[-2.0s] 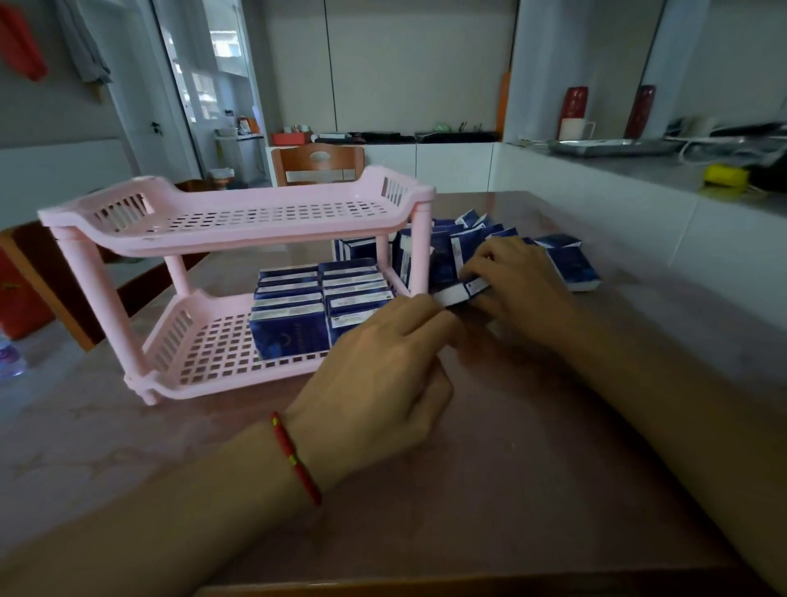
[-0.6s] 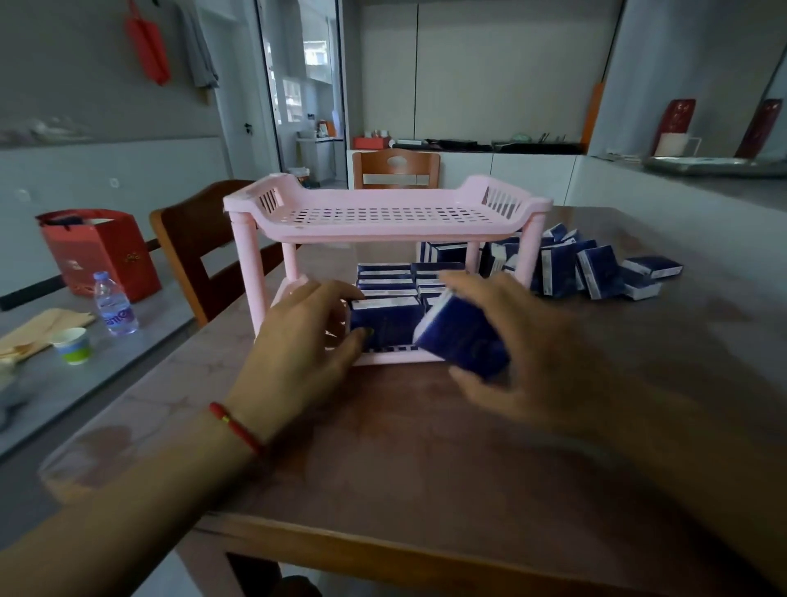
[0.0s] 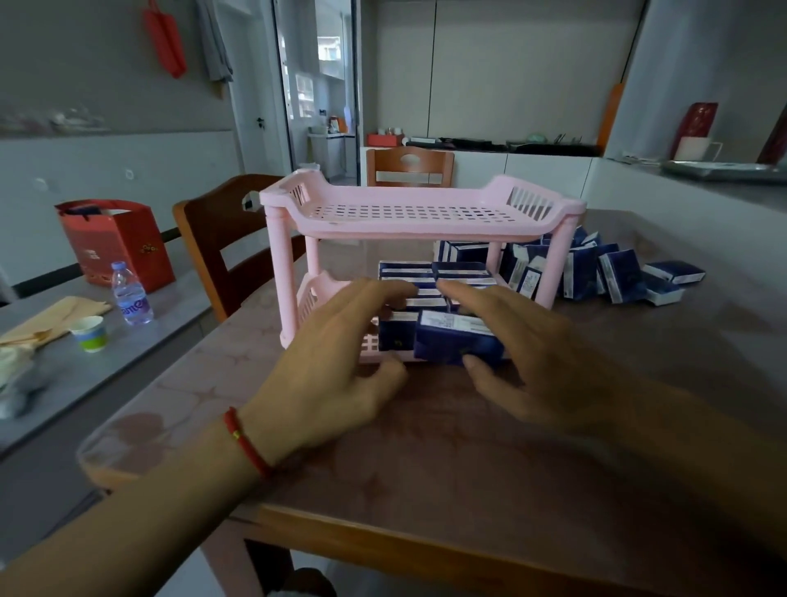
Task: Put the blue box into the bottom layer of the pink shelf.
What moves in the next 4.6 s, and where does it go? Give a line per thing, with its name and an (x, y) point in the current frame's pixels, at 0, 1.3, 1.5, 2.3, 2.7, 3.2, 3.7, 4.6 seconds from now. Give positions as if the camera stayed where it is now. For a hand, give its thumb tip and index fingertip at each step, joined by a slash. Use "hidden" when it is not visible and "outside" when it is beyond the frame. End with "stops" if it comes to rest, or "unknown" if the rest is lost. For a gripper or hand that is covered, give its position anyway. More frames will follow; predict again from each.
small blue box: (457, 338) (366, 278) (364, 285) (361, 280) (360, 279) (361, 276) (360, 277) (351, 281)
left hand: (398, 351)/(414, 292) (339, 277)/(339, 260) (350, 282)/(341, 273) (376, 318)/(369, 257) (368, 306)/(365, 286) (373, 309)/(369, 283) (370, 310)/(365, 285) (566, 362)/(586, 327)
right hand: (463, 360)/(445, 281) (447, 361)/(427, 310) (446, 363)/(426, 308) (445, 366)/(425, 309) (445, 367)/(425, 308) (445, 369)/(426, 308) (446, 366)/(426, 303) (613, 308)/(628, 253)

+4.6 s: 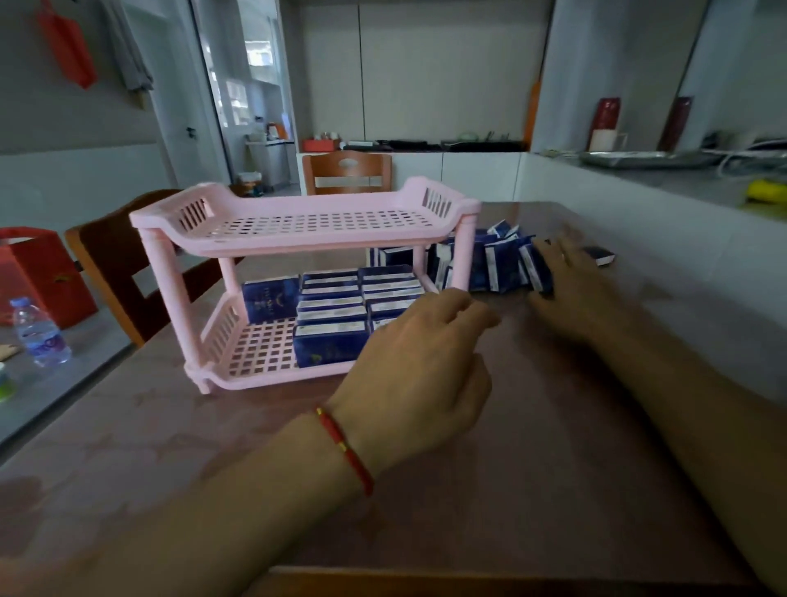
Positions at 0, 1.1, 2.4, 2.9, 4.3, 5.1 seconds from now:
small blue box: (535, 267) (539, 375) (323, 315) (265, 278) (271, 291) (269, 288)
small blue box: (504, 265) (504, 265) (321, 365) (254, 319) (268, 318) (270, 315)
left hand: (476, 360)/(494, 322) (515, 359)/(501, 327) (315, 377)/(300, 302) (152, 312)/(162, 296) (237, 302)/(248, 283) (245, 309)/(246, 281)
right hand: (533, 296)/(543, 243) (557, 330)/(533, 309) (336, 362)/(326, 289) (266, 325)/(270, 276) (268, 312)/(281, 273) (294, 285)/(312, 279)

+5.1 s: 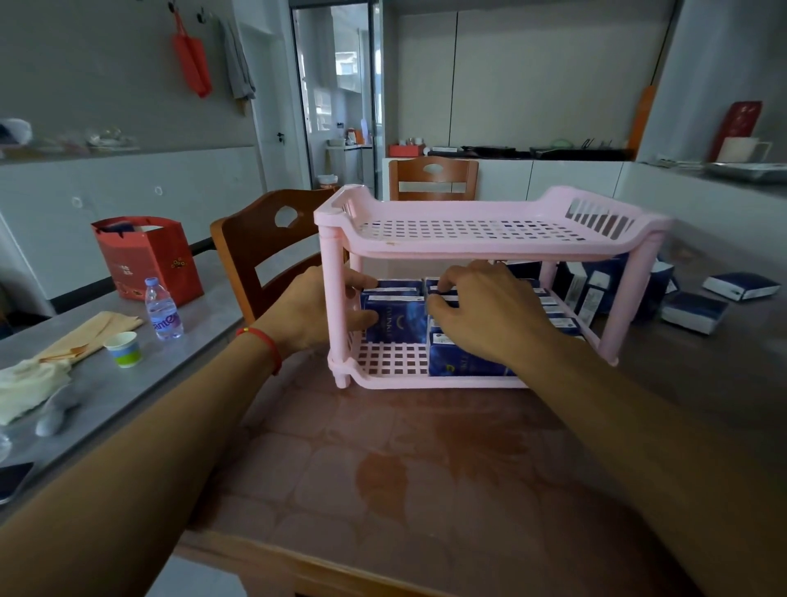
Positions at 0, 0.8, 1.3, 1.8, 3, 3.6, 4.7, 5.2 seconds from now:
small blue box: (694, 313) (694, 313) (694, 313) (690, 332) (710, 353) (711, 359) (595, 358) (427, 302)
small blue box: (740, 286) (740, 286) (740, 286) (740, 286) (744, 279) (734, 294) (611, 416) (426, 346)
right hand: (429, 292)/(441, 286) (427, 285)/(433, 286) (667, 347)/(672, 361) (671, 348)/(683, 323) (737, 305)/(764, 254) (724, 300)/(736, 285) (633, 401)/(602, 353) (446, 355)/(453, 306)

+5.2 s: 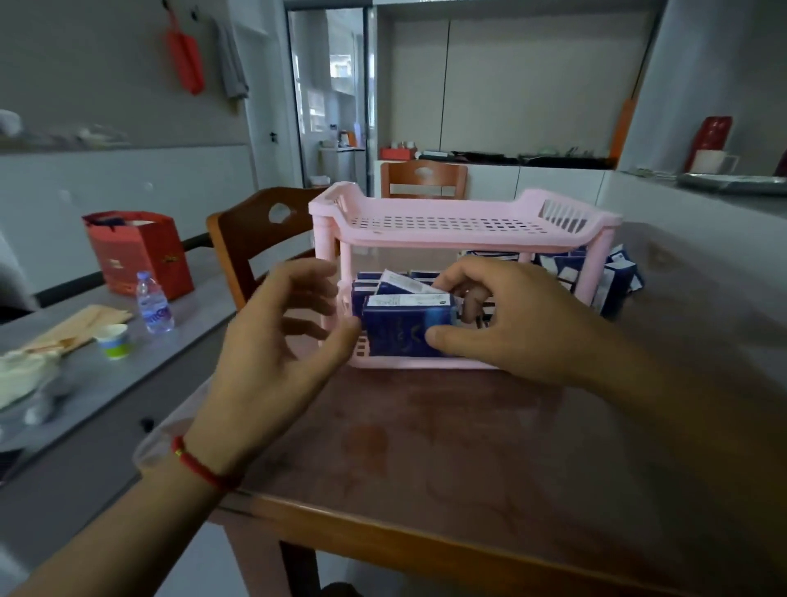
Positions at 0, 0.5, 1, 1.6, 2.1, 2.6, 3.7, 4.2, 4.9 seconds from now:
small blue box: (409, 286) (380, 259) (375, 280) (370, 301) (374, 300) (372, 290) stops
small blue box: (407, 325) (374, 293) (377, 321) (376, 328) (376, 328) (373, 303) stops
small blue box: (619, 286) (619, 286) (619, 286) (619, 286) (619, 286) (619, 286) (541, 348) (378, 325) (379, 336)
left hand: (355, 325)/(337, 270) (341, 326)/(340, 295) (354, 339)/(342, 283) (358, 328)/(347, 288) (364, 331)/(347, 280) (470, 374)/(469, 364) (343, 338)/(325, 296) (346, 349)/(339, 301) (347, 349)/(341, 298)
right hand: (424, 331)/(432, 289) (387, 291)/(395, 266) (388, 323)/(389, 290) (380, 324)/(385, 285) (390, 323)/(399, 292) (629, 324)/(616, 323) (570, 356)/(555, 328) (385, 312)/(385, 296) (398, 333)/(402, 306)

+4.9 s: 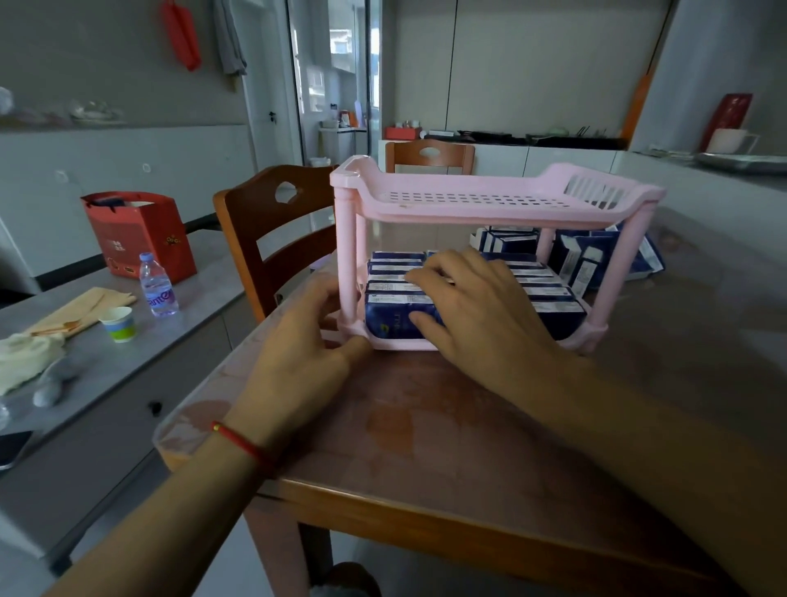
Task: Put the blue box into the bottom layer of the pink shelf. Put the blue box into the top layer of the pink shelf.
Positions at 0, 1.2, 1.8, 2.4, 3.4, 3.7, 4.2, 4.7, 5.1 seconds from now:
pink two-tier plastic shelf: (489, 254) (440, 242) (447, 235) stops
small blue box: (398, 316) (367, 301) stops
small blue box: hidden hidden (573, 264) (607, 284) (707, 292) (631, 270) (549, 131) (524, 151) (508, 161)
small blue box: hidden hidden hidden (568, 288) (663, 243) (600, 233) (553, 87) (503, 127) (497, 130)
left hand: (368, 329)/(360, 277) (328, 300)/(312, 278) (628, 348)/(643, 322) (592, 341)/(621, 320) (744, 317)/(682, 178) (632, 285)/(624, 170) (528, 140)/(565, 92) (508, 164)/(499, 141) (498, 178)/(494, 136)
right hand: (419, 313)/(422, 285) (555, 271)/(558, 263) (549, 274)/(551, 237) (588, 295)/(589, 253) (657, 192)/(606, 219) (579, 206)/(557, 241) (560, 112)/(547, 103) (590, 123)/(571, 133) (575, 134)/(557, 143)

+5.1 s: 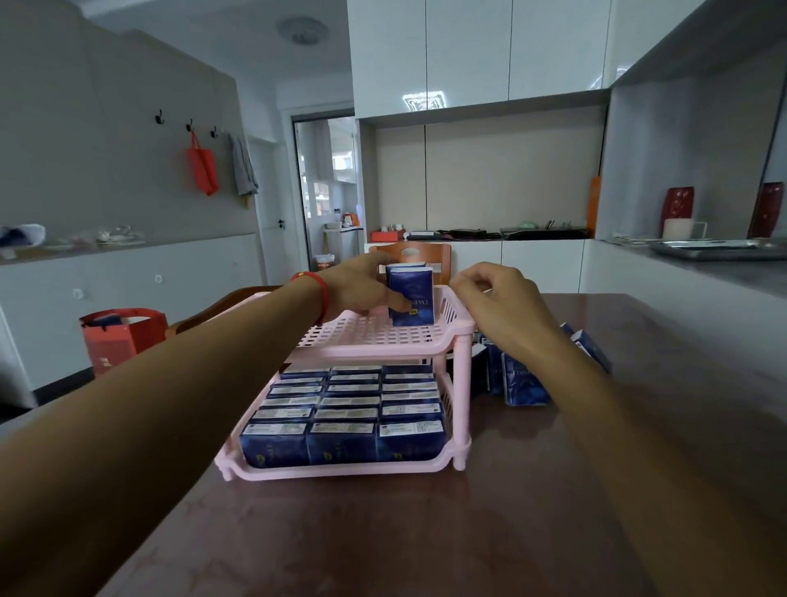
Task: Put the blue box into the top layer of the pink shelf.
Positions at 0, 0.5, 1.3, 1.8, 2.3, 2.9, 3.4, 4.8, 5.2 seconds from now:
small blue box: (524, 382) (524, 382) (524, 382) (524, 382) (531, 389) (506, 490) (497, 486) (397, 267) (395, 274)
small blue box: hidden hidden hidden hidden hidden (545, 368) (577, 384) (403, 304) (402, 311)
left hand: (406, 311)/(406, 270) (402, 309)/(409, 270) (403, 312)/(406, 260) (401, 261)/(402, 211) (495, 483)/(522, 461) (521, 491)/(511, 411) (496, 485)/(508, 427) (398, 305)/(391, 253) (401, 322)/(388, 262)
right hand: (461, 275)/(453, 279) (461, 277)/(451, 284) (463, 278)/(451, 290) (512, 337)/(507, 322) (534, 384)/(539, 368) (547, 361)/(553, 337) (588, 375)/(588, 352) (407, 295)/(416, 255) (408, 302)/(417, 271)

